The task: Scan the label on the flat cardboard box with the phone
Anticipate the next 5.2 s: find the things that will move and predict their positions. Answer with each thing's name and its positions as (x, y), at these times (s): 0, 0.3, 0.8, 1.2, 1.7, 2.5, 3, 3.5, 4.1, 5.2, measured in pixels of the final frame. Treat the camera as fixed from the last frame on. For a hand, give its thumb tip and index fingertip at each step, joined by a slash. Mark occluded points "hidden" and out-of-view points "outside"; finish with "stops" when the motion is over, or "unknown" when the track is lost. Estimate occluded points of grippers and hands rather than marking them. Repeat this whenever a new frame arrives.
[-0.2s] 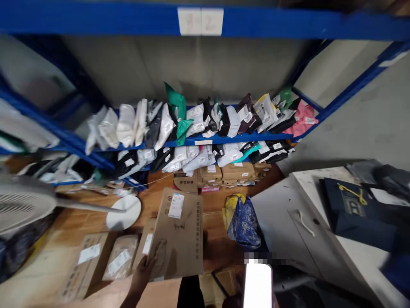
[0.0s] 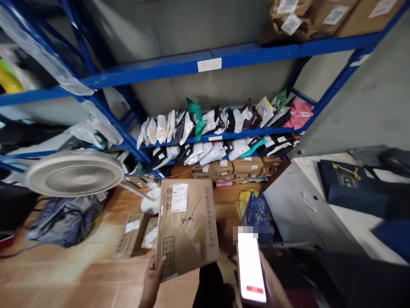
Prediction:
smartphone: (250, 266) outside hidden hidden hidden hidden hidden hidden hidden hidden
flat cardboard box: (187, 226) outside outside outside hidden hidden hidden hidden hidden hidden
left hand: (161, 270)/(160, 266) outside unknown
right hand: (251, 262)/(240, 267) outside unknown

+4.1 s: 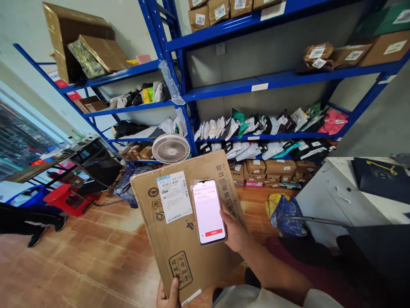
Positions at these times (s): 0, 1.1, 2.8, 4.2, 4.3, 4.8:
smartphone: (208, 212) (211, 217) (209, 231) (178, 279) (174, 281) (141, 292)
flat cardboard box: (189, 224) (192, 226) hidden outside stops
right hand: (219, 211)/(208, 194) (214, 243)/(209, 203) (204, 211)/(204, 222) (175, 251)/(174, 260) (172, 253)/(171, 261) (142, 260)/(136, 271)

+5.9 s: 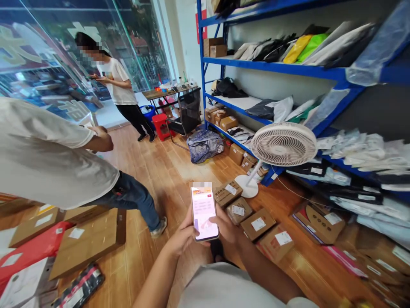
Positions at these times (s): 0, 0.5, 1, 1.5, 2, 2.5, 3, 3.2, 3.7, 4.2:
smartphone: (204, 211) (188, 172) (154, 156) (128, 145) (120, 142) (117, 139) (110, 141) (107, 139) (100, 135) (59, 161)
left hand: (197, 236)/(191, 200) (187, 185)/(180, 169) (149, 168)/(153, 154) (122, 156)/(130, 145) (114, 152)/(122, 141) (112, 150)/(120, 139) (104, 144)/(111, 141) (102, 141)/(107, 138) (98, 138)/(97, 139) (60, 163)/(55, 169)
right hand: (210, 220)/(205, 208) (190, 179)/(188, 169) (159, 146)/(158, 148) (127, 147)/(132, 137) (118, 148)/(119, 137) (107, 144)/(108, 135) (111, 138)/(112, 138) (109, 135)/(109, 136) (93, 132)/(97, 134) (48, 159)/(51, 162)

